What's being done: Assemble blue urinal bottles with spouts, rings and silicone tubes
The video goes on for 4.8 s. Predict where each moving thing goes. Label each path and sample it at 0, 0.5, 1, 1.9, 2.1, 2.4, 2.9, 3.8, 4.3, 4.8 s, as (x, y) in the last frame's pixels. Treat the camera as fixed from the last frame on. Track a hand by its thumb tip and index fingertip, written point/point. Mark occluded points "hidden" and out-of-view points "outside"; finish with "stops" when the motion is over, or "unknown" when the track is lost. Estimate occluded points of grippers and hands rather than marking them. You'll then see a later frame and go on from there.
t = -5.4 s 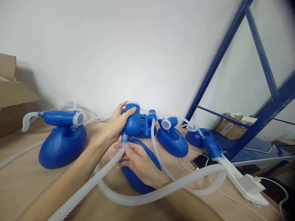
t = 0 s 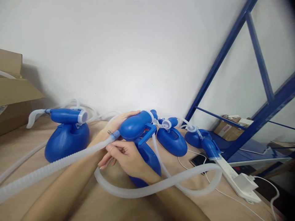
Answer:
blue spout cup with white lid: (136, 126) (119, 125) (126, 125) (127, 125) (126, 125) (125, 123) (125, 122) (125, 124) (126, 122) (124, 121)
translucent corrugated tube: (55, 167) (51, 172) (58, 177) (60, 177) (57, 173) (59, 174) (64, 183) (57, 186) (58, 186) (53, 189)
left hand: (132, 127)/(136, 121) (133, 116)/(133, 105) (137, 108)/(142, 99) (140, 106)/(141, 99) (138, 106)/(140, 100) (137, 104)/(138, 99) (138, 107)/(137, 100) (139, 106)/(137, 101) (136, 101)/(136, 96) (136, 99)/(134, 95)
right hand: (105, 145)/(99, 157) (149, 130)/(142, 114) (144, 138)/(148, 134) (151, 122)/(143, 120) (147, 124)/(139, 123) (143, 128)/(139, 120) (141, 126)/(139, 119) (143, 129)/(139, 122) (147, 124)/(144, 120) (145, 125)/(143, 115)

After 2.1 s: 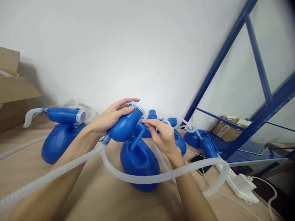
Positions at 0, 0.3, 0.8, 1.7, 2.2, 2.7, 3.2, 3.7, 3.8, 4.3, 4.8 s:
blue spout cup with white lid: (125, 125) (124, 123) (124, 122) (124, 124) (125, 122) (123, 121) (134, 125) (139, 134) (139, 134) (112, 111) (107, 103)
blue urinal bottle: (140, 164) (140, 164) (140, 164) (140, 164) (140, 164) (140, 164) (139, 165) (134, 168) (134, 168) (151, 158) (151, 137)
translucent corrugated tube: (53, 174) (55, 175) (60, 184) (53, 188) (54, 188) (48, 192) (75, 191) (85, 190) (86, 189) (60, 178) (55, 177)
left hand: (138, 105)/(139, 100) (136, 104)/(137, 98) (137, 106)/(136, 99) (138, 106)/(136, 101) (136, 101)/(135, 96) (136, 98)/(133, 95) (143, 112)/(141, 106) (149, 126)/(150, 117) (150, 126)/(151, 119) (119, 98)/(116, 91) (109, 86)/(105, 79)
right hand: (146, 124)/(139, 123) (142, 128)/(139, 120) (141, 126)/(138, 119) (142, 129)/(138, 122) (146, 124)/(144, 120) (144, 125)/(142, 115) (139, 159)/(150, 157) (133, 158)/(142, 155) (133, 159)/(142, 156) (152, 143)/(163, 144) (153, 128)/(155, 127)

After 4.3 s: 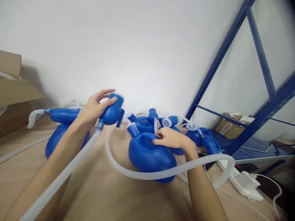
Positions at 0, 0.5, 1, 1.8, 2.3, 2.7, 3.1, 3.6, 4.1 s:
blue spout cup with white lid: (112, 110) (107, 102) (133, 118) (163, 99) (140, 94) (123, 101) (127, 103) stops
blue urinal bottle: (151, 156) (150, 135) (147, 127) (149, 124) (129, 127) (106, 130) (113, 130) (117, 129) (118, 129)
translucent corrugated tube: (62, 176) (54, 177) (102, 185) (83, 170) (42, 61) (23, 76) (33, 112) (38, 148) (33, 128)
left hand: (119, 97)/(116, 90) (108, 85)/(104, 78) (141, 107)/(138, 93) (152, 134)/(146, 108) (142, 119)/(134, 112) (124, 110)/(120, 113) (128, 117)/(121, 114) (128, 114)/(121, 109) (118, 114)/(115, 106)
right hand: (153, 141)/(164, 142) (153, 126)/(155, 125) (139, 129)/(140, 122) (157, 109)/(161, 109) (142, 128)/(136, 107) (113, 143)/(114, 124) (115, 140)/(117, 127) (118, 140)/(117, 133) (120, 141)/(120, 135)

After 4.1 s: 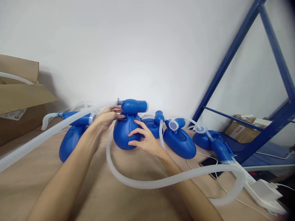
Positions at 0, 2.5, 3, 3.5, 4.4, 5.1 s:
blue spout cup with white lid: (134, 107) (110, 115) (112, 116) (114, 117) hidden (113, 121)
blue urinal bottle: (127, 131) (105, 138) (106, 137) (105, 135) hidden (107, 134)
blue urinal bottle: (73, 142) (73, 142) (65, 131) (58, 122) (61, 123) (102, 184)
blue spout with white rim: (77, 118) (77, 118) (62, 105) (46, 92) (41, 71) (130, 143)
translucent tube with metal clamp: (47, 118) (47, 118) (34, 106) (23, 95) (134, 85) (144, 114)
translucent white cap with strap: (93, 118) (93, 118) (78, 106) (63, 93) (80, 93) (139, 153)
right hand: (128, 143)/(128, 137) (95, 120)/(104, 108) (96, 137)/(108, 111) (99, 138)/(113, 111) unknown

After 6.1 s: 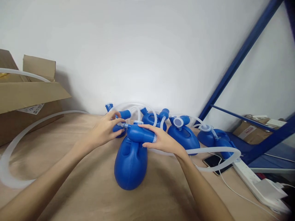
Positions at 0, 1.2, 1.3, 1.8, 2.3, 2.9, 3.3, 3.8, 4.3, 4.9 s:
blue urinal bottle: (131, 163) (133, 165) (133, 165) (133, 165) (135, 168) (130, 174) stops
translucent tube with metal clamp: (129, 104) (129, 104) (127, 106) (122, 106) (120, 109) (129, 103) stops
translucent white cap with strap: (154, 139) (155, 139) (156, 138) (157, 135) (157, 135) (150, 134) (152, 133) (154, 135) (155, 132) (155, 138)
left hand: (124, 127)/(123, 125) (123, 126)/(114, 134) (124, 127)/(116, 128) (132, 137)/(126, 131) (130, 137)/(120, 130) (137, 143)/(132, 125) (139, 141)/(133, 129) (140, 142)/(132, 127) (141, 143)/(133, 128) (140, 142)/(131, 127)
right hand: (142, 144)/(137, 125) (143, 144)/(139, 124) (143, 143)/(139, 124) (140, 143)/(140, 124) (141, 143)/(141, 126) (141, 134)/(139, 127) (149, 127)/(143, 128) (146, 123)/(142, 126) (151, 121)/(146, 130) (154, 152)/(142, 126)

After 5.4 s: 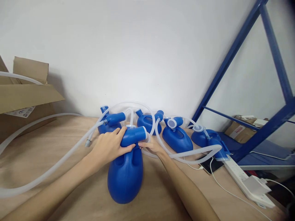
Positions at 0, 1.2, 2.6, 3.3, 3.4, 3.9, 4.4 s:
blue urinal bottle: (125, 174) (108, 190) (108, 185) (112, 179) (114, 176) (117, 164) (112, 169)
blue spout with white rim: (134, 136) (122, 151) (126, 144) (159, 197) (159, 197) (151, 202) (133, 148)
translucent white cap with strap: (148, 139) (142, 163) stops
left hand: (133, 142)/(126, 130) (113, 164)/(125, 140) (121, 157)/(123, 133) (124, 154)/(125, 150) (126, 151)/(126, 147) (152, 211)/(168, 207) (121, 148)/(136, 137)
right hand: (136, 144)/(135, 132) (129, 142)/(126, 129) (132, 136)/(125, 129) (139, 136)/(128, 130) (138, 134)/(129, 129) (139, 130)/(130, 124) (144, 127)/(134, 123)

